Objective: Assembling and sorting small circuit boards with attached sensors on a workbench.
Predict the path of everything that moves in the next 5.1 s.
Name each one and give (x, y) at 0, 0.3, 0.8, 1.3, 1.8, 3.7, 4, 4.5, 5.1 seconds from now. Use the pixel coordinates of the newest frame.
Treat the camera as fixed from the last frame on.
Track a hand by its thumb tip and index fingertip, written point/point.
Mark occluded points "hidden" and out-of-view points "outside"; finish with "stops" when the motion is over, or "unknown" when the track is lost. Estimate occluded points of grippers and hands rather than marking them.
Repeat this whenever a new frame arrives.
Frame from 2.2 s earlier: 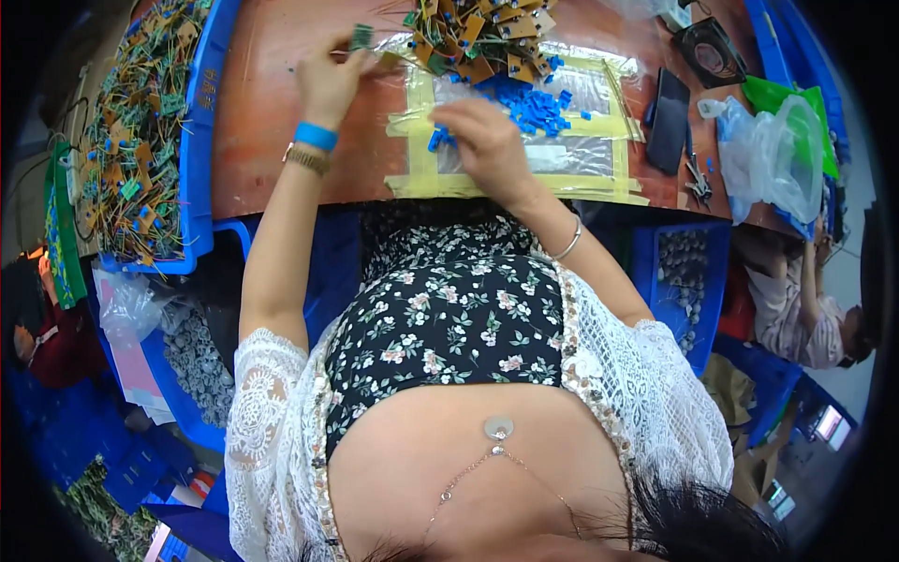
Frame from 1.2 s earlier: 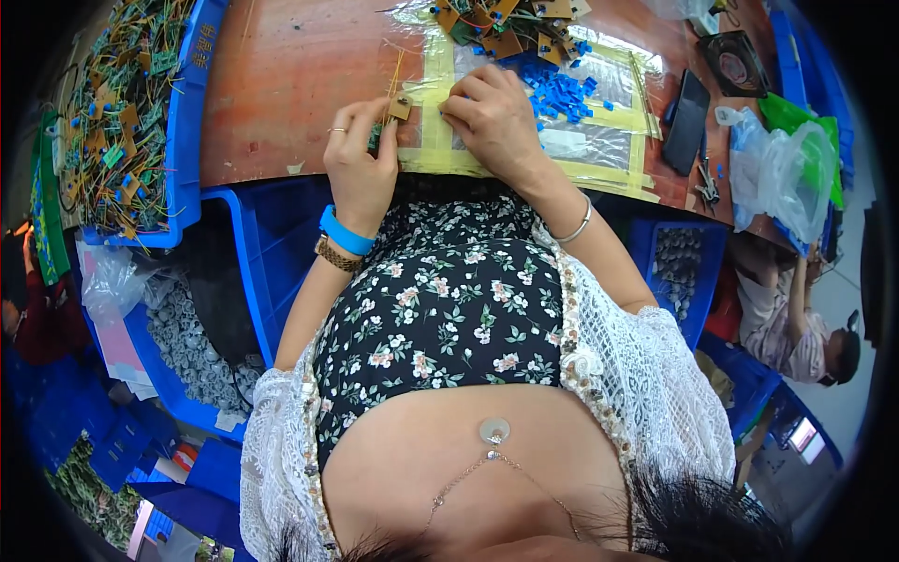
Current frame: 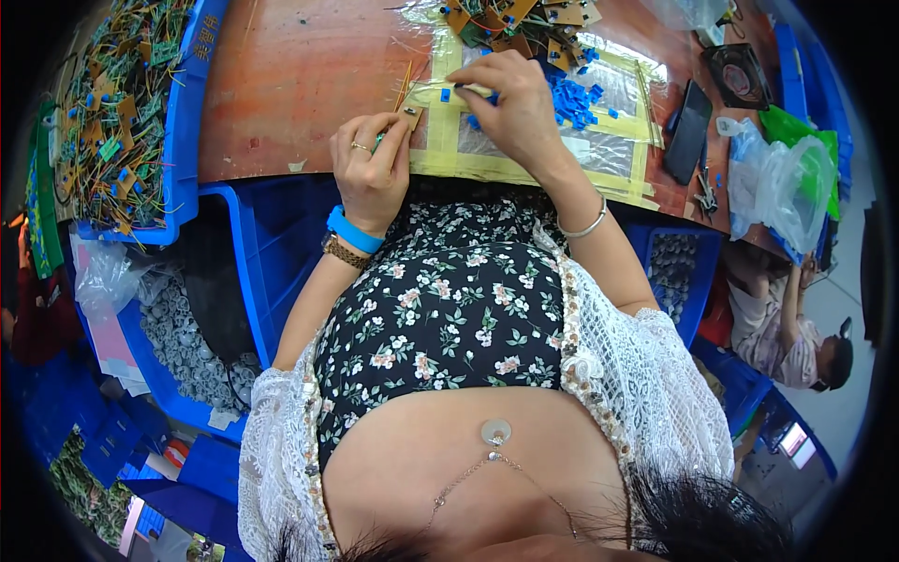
wired green and brown circuit board pair: hidden hidden hidden hidden hidden (370, 75) (382, 111) (399, 114) (400, 115)
small blue plastic cap: (445, 94) (447, 94) (439, 99) (431, 105) (403, 112) hidden hidden hidden hidden
left hand: (406, 133)/(410, 121) (417, 143)/(413, 125) (418, 152)/(416, 127) (419, 151)/(416, 127) (417, 152)/(413, 126) (393, 90)/(370, 58) (386, 128)/(377, 96) (388, 141)/(397, 109) (396, 148)/(402, 112)
right hand: (461, 93)/(457, 81) (444, 123)/(441, 109) (441, 115)/(443, 108) (445, 103)/(446, 96) (408, 111)/(417, 106) (455, 112)/(455, 101) (449, 121)/(450, 116) (448, 119)/(454, 112) (409, 101)/(417, 97)

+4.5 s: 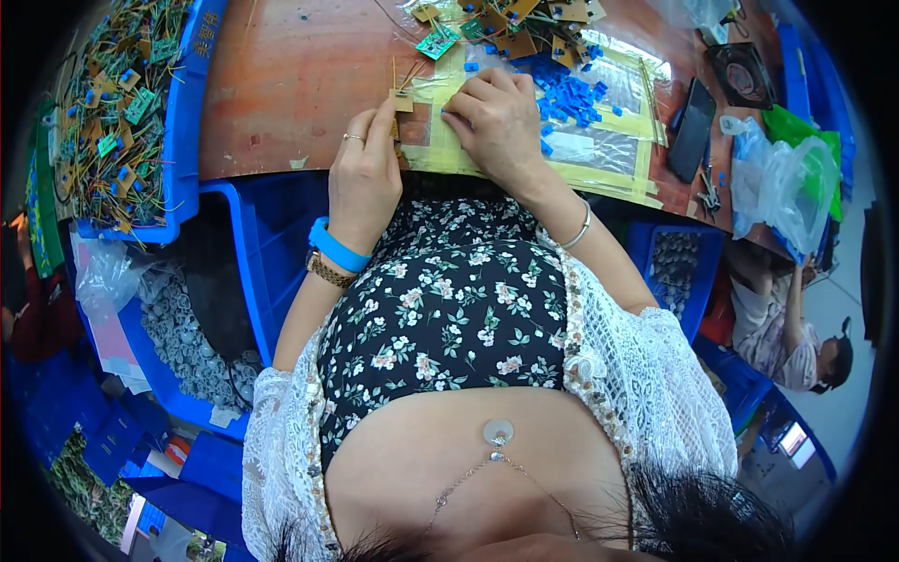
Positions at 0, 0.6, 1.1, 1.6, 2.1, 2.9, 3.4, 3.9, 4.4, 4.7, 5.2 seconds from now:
wired green and brown circuit board pair: (435, 39) (435, 39) (435, 39) (436, 37) (402, 109) (398, 101) (396, 98) (401, 100) (401, 103) (397, 101) (194, 37)
small blue plastic cap: hidden hidden hidden hidden (444, 105) (429, 99) (403, 91) (415, 90) hidden hidden hidden
left hand: (389, 139)/(398, 106) (397, 146)/(403, 109) (352, 134)/(366, 98) (419, 47)/(418, 19) (391, 142)/(402, 119) (397, 152)/(410, 113) (400, 150)/(408, 110) (403, 153)/(410, 113) (399, 156)/(415, 117) (389, 152)/(412, 114) (202, 85)/(193, 45)
right hand: (450, 116)/(455, 109) (410, 98)/(418, 94) (440, 80)/(445, 75) (464, 86)/(461, 80) (461, 110)/(464, 104) (435, 102)/(443, 96) (414, 91)/(420, 83) (424, 89)/(431, 83) (404, 95)/(411, 88) (404, 93)/(413, 87) (462, 101)/(463, 89)

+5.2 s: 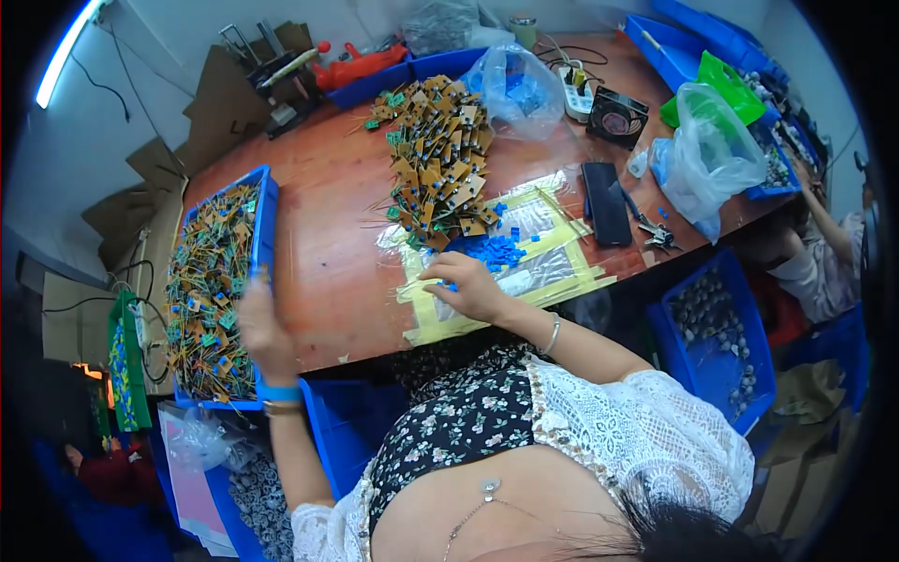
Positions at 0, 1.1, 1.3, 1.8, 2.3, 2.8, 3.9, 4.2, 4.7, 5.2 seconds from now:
pile of wired circuit boards: (438, 159) (437, 156) (428, 158) (417, 170) (383, 196) (402, 206) (403, 231) stops
small blue plastic cap: hidden hidden hidden hidden hidden hidden hidden (433, 292) (430, 296) (411, 309)
left hand: (272, 309)/(262, 283) (470, 220)/(442, 163) (470, 222)/(457, 163) (476, 221)/(463, 173) (474, 231)/(462, 178) (314, 250)/(307, 234) (402, 318)/(393, 303) (402, 323)/(381, 304) (407, 329)/(402, 310) (427, 335)/(418, 317)
right hand: (428, 291)/(426, 283) (424, 87)/(442, 82) (414, 76)/(437, 93) (376, 134)/(380, 127) (325, 131)/(342, 135) (320, 185)/(323, 181) (448, 283)/(444, 280) (438, 292)/(432, 289) (438, 298)/(437, 291) (416, 309)/(423, 304)

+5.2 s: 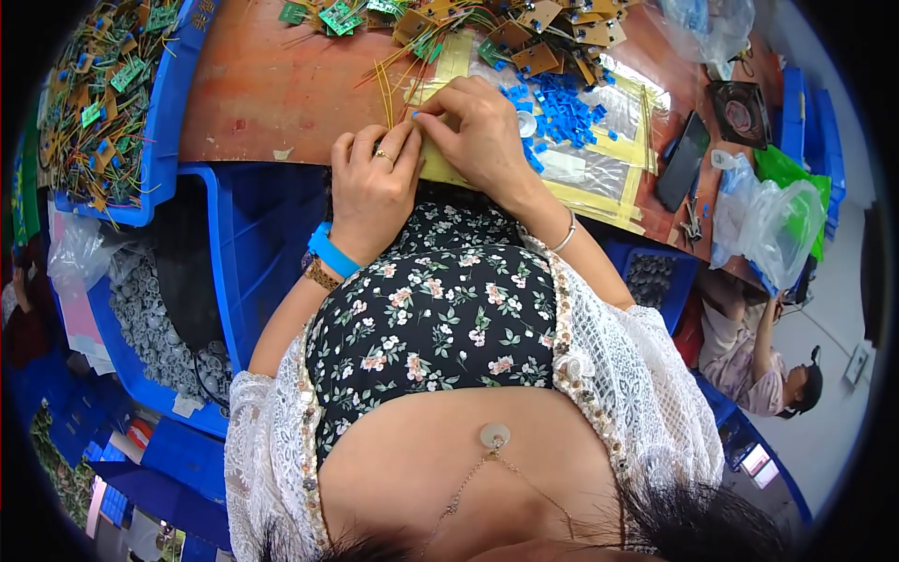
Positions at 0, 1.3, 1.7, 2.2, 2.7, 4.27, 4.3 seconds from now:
wired green and brown circuit board pair: hidden outside outside (395, 95) (402, 135) (401, 118) (402, 118)
small blue plastic cap: hidden hidden hidden hidden (442, 96) (411, 112) (406, 112)
left hand: (418, 159)/(419, 130) (158, 25)/(136, 8) (389, 20)/(395, 8) (394, 93)/(387, 94) (406, 117)/(400, 109) (394, 166)/(412, 124) (394, 166)/(411, 124)
right hand: (423, 119)/(435, 117) (501, 80)/(495, 73) (502, 75)/(500, 67) (457, 94)/(454, 86) (459, 97)/(458, 90) (423, 116)/(432, 111) (417, 113)/(427, 109)

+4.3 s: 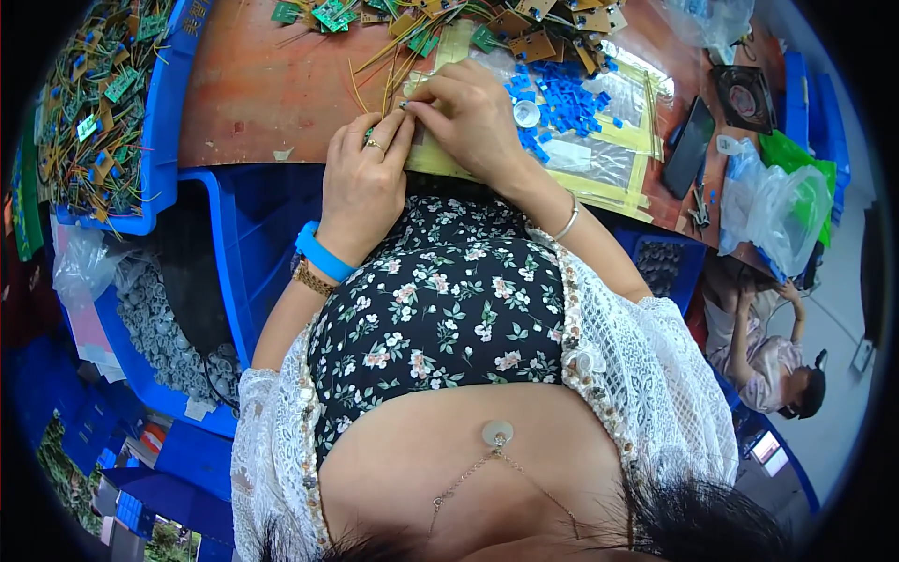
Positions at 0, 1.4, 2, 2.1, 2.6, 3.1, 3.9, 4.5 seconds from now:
wired green and brown circuit board pair: hidden hidden (333, 53) (353, 116) (386, 109) (405, 120) (412, 109) hidden
left hand: (396, 161)/(412, 118) (373, 35)/(365, 4) (291, 36)/(317, 21) (330, 82)/(348, 76) (399, 125)/(394, 95) (390, 165)/(409, 133) (400, 172)/(418, 137) (142, 62)/(117, 45)
right hand: (417, 107)/(427, 102) (473, 94)/(473, 84) (469, 82)/(469, 73) (462, 86)/(463, 77) (446, 92)/(453, 89) (409, 106)/(420, 101) (417, 111)/(430, 109) (493, 129)/(487, 104)

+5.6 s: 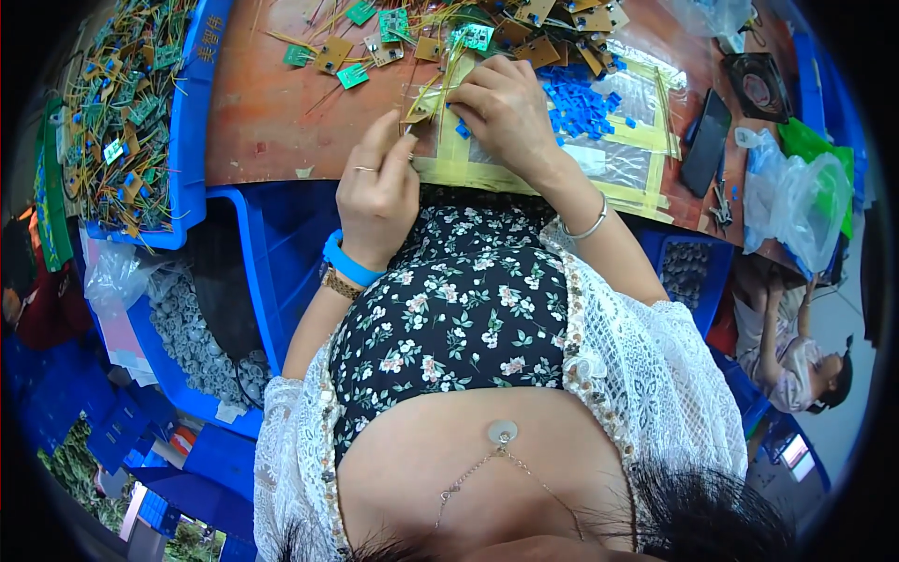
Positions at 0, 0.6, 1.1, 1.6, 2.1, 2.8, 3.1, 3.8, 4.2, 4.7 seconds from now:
wired green and brown circuit board pair: (320, 55) (320, 55) (320, 55) (320, 55) (320, 55) (326, 100) (400, 124) stops
left hand: (404, 159)/(410, 134) (430, 170)/(435, 152) (429, 168)/(434, 149) (408, 169)/(418, 148) (301, 57)/(273, 60) (349, 125)/(355, 95) (408, 166)/(416, 141) (412, 172)/(418, 145) (414, 173)/(419, 144) (423, 175)/(421, 145)
right hand: (462, 107)/(458, 98) (445, 111)/(452, 104) (425, 118)/(437, 113) (436, 118)/(442, 112) (480, 115)/(476, 107) (463, 115)/(457, 111) (471, 107)/(472, 104) (464, 113)/(466, 103) (468, 118)/(472, 108) (412, 119)/(419, 112)

